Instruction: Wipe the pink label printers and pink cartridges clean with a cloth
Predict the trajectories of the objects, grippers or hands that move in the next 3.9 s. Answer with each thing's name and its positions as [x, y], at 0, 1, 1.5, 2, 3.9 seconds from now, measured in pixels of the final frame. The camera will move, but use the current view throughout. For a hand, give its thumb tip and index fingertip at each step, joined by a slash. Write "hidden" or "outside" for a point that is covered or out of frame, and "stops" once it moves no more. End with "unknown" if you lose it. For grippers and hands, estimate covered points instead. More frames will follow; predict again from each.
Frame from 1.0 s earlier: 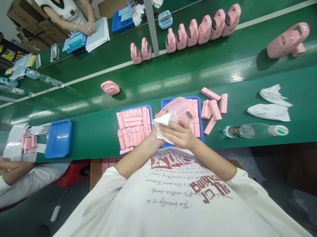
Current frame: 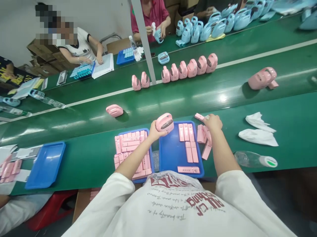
pink label printer with handle: [164, 123] [157, 106] stops
pink label printer with handle: [114, 111] [114, 111] [134, 117] [168, 153] [155, 159]
white wiping cloth: [207, 118] [171, 109] [179, 126] [173, 137] hidden
pink cartridge: [200, 117] [166, 107] stops
left hand: [166, 133]/[160, 122] [131, 108]/[124, 101] [131, 112]/[133, 114] [165, 150]/[160, 139] [143, 170]/[157, 143]
right hand: [203, 120]/[206, 118] [167, 110]/[169, 111] [178, 125]/[178, 123] [175, 140]/[169, 142] unknown

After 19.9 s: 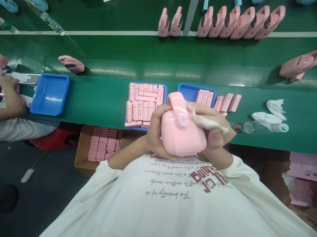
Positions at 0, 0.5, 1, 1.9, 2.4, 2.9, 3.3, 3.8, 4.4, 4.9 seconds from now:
pink label printer with handle: [182, 128] [151, 130] [111, 139] [107, 119] [101, 117] [97, 117] [101, 110] [81, 87] [136, 87] [140, 35]
white wiping cloth: [208, 122] [173, 114] [155, 112] [122, 108] [116, 110] [119, 109] [131, 114] [134, 122] [153, 80] [153, 38]
right hand: [208, 138]/[187, 125] [175, 129]/[157, 111] unknown

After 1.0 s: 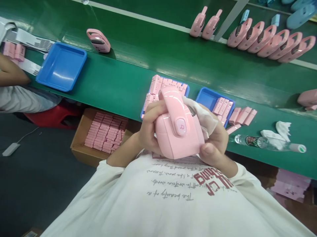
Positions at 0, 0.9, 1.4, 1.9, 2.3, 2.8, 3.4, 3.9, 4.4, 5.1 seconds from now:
pink label printer with handle: [178, 127] [171, 104] [164, 101] [165, 100] [161, 93] [156, 63] [174, 79] [182, 24] [180, 19] [177, 14]
white wiping cloth: [220, 108] [187, 97] [184, 97] [185, 97] [183, 105] [167, 114] [194, 75] [193, 32] [177, 26] [158, 20]
left hand: [173, 133]/[166, 108] [176, 122]/[158, 95] [166, 117]/[149, 87] unknown

